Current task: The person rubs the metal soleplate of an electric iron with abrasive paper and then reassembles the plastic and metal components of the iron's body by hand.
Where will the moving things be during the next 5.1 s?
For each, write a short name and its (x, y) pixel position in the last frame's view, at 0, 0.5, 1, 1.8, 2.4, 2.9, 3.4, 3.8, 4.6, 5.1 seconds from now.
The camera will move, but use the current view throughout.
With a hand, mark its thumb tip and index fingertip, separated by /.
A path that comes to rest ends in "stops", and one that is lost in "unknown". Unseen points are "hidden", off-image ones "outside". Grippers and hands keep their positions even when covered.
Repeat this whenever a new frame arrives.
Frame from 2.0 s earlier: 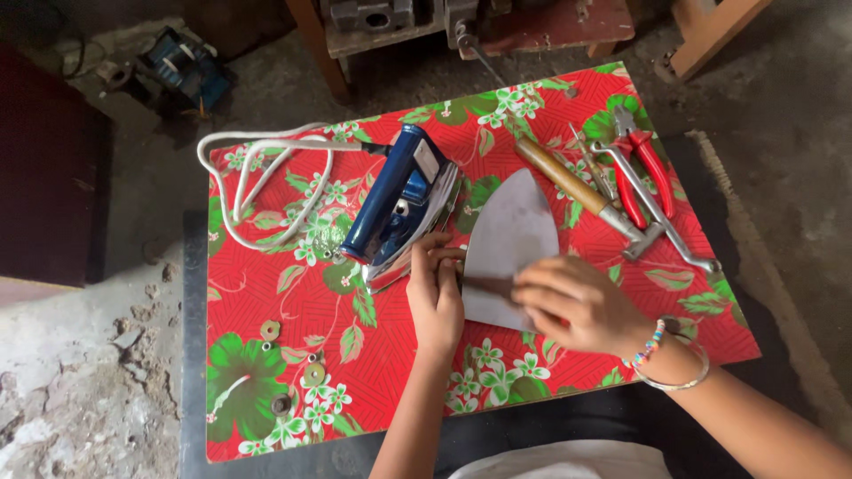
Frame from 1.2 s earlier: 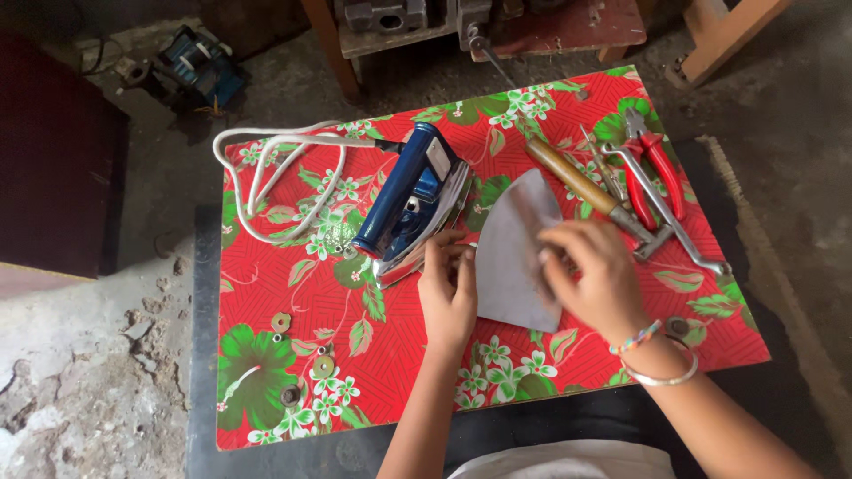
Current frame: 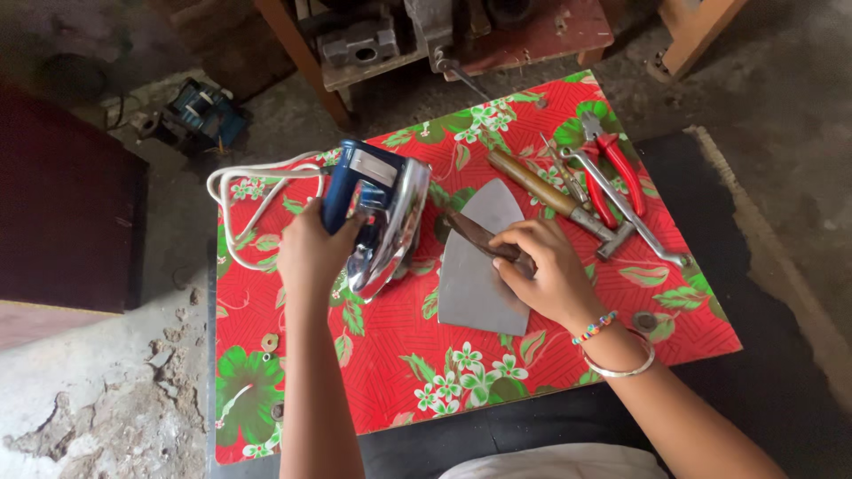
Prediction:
blue and chrome electric iron body: (377, 216) (350, 238) (350, 287) (382, 261) (400, 261) (404, 259) (407, 260) stops
folded brown abrasive paper: (482, 239) (484, 241) (482, 239) (461, 248) stops
slotted metal inner plate: hidden (400, 211) (384, 253) (400, 227) (403, 203) (404, 185) (403, 188) (388, 217) (383, 228) (384, 243)
left hand: (360, 220)/(334, 218) (341, 249)/(341, 254) (327, 281)/(355, 255) (378, 264)/(412, 251) (386, 266)/(418, 258) (395, 272)/(420, 264) stops
right hand: (498, 264)/(497, 246) (500, 264)/(499, 246) (499, 262)/(498, 244) (469, 279)/(466, 244) (459, 213)/(464, 193) (463, 178)/(464, 168) (463, 180)/(467, 171) (431, 245)/(448, 219) (415, 277)/(436, 246) (411, 308)/(427, 275)

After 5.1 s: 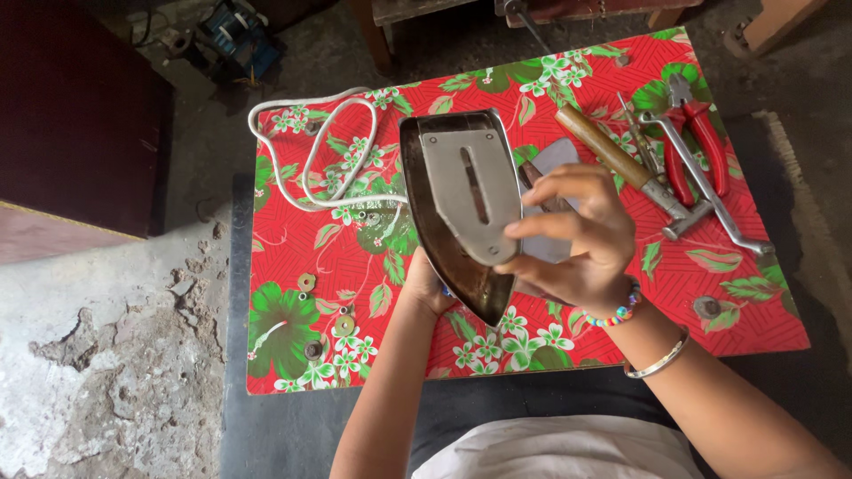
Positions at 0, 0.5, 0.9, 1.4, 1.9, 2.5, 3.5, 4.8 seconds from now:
blue and chrome electric iron body: (458, 217) (478, 214) (466, 222) (478, 221) (486, 224) (485, 229) (496, 227) (451, 222)
slotted metal inner plate: (473, 185) (539, 121) (556, 136) (554, 160) (557, 179) (557, 191) (557, 190) (489, 191)
left hand: (445, 223)/(477, 221) (456, 231)/(459, 239) (422, 239)/(433, 235) (422, 234)/(431, 232) (423, 227)/(435, 230) (425, 224)/(436, 230) (441, 221)/(446, 231) (416, 258)/(428, 241)
right hand: (495, 260)/(517, 226) (599, 122)/(598, 121) (642, 122)/(613, 110) (636, 150)/(600, 132) (599, 201)/(594, 155) (601, 206)/(599, 166) (595, 208)/(609, 153) (517, 261)/(514, 227)

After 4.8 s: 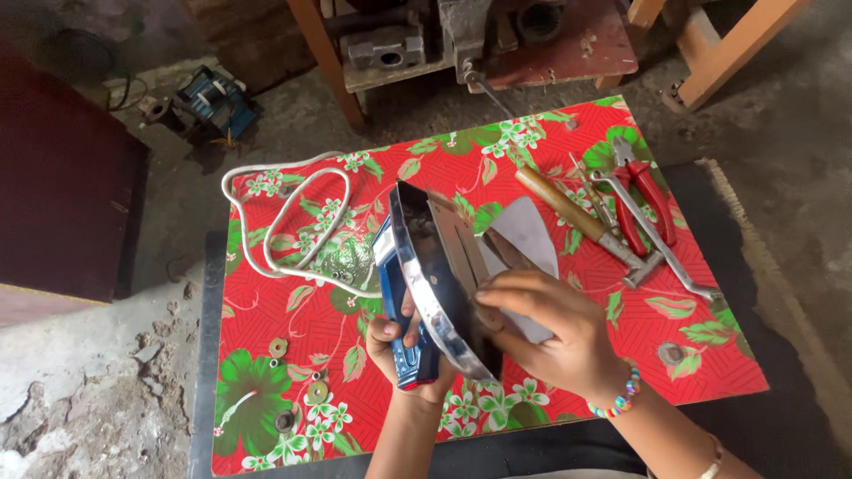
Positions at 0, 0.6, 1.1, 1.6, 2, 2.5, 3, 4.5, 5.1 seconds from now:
blue and chrome electric iron body: (426, 286) (422, 307) (427, 323) (447, 321) (436, 312) (418, 281) (416, 280) (458, 259) (388, 256)
metal iron soleplate: (522, 259) (522, 259) (522, 259) (522, 259) (522, 259) (522, 259) (522, 259) (541, 307) (526, 299)
folded brown abrasive paper: (509, 253) (509, 253) (509, 253) (509, 253) (509, 253) (509, 253) (509, 253) (509, 253) (527, 250)
slotted metal inner plate: (461, 259) (450, 276) (462, 289) (481, 291) (446, 296) (418, 261) (416, 264) (490, 272) (409, 244)
left hand: (393, 323)/(405, 306) (379, 332)/(412, 277) (411, 342)/(456, 287) (413, 331)/(451, 289) (418, 307)/(423, 288) (351, 276)/(397, 247) (408, 271)/(387, 244) (471, 282)/(442, 214) (405, 256)/(373, 219)
right hand: (491, 324)/(485, 294) (493, 351)/(489, 334) (499, 325)/(506, 246) (489, 328)/(472, 268) (451, 335)/(460, 252) (421, 293)/(446, 224) (418, 295)/(451, 217) (518, 315)/(527, 270) (561, 311)/(557, 254)

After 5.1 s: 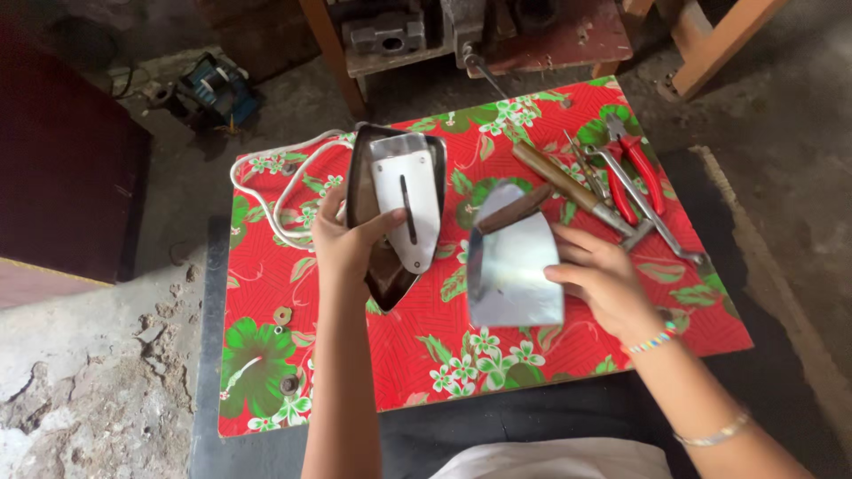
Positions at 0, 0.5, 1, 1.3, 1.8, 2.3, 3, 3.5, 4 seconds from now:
blue and chrome electric iron body: (386, 216) (399, 221) (417, 231) (415, 231) (449, 247) (472, 252) (472, 244) (463, 236) (469, 228)
metal iron soleplate: (514, 259) (543, 163) (417, 127) (444, 147) (455, 148) stops
folded brown abrasive paper: (514, 209) (459, 226) hidden hidden hidden hidden hidden hidden hidden
slotted metal inner plate: (406, 205) (417, 216) (466, 248) (463, 249) hidden hidden hidden hidden hidden
left hand: (402, 215)/(372, 182) (411, 226)/(373, 184) (438, 268)/(423, 225) (437, 271)/(423, 226) (459, 278)/(461, 240) (487, 294)/(501, 256) (500, 285)/(509, 259) (486, 275)/(498, 251) (473, 269)/(484, 245)
right hand: (547, 273)/(545, 223) (572, 157)/(589, 114) (458, 121)/(449, 127) (469, 179)/(439, 178) (488, 180)/(469, 172) (518, 251)/(507, 193) (521, 254)/(532, 193) (533, 228)/(526, 200) (580, 192)/(539, 176)

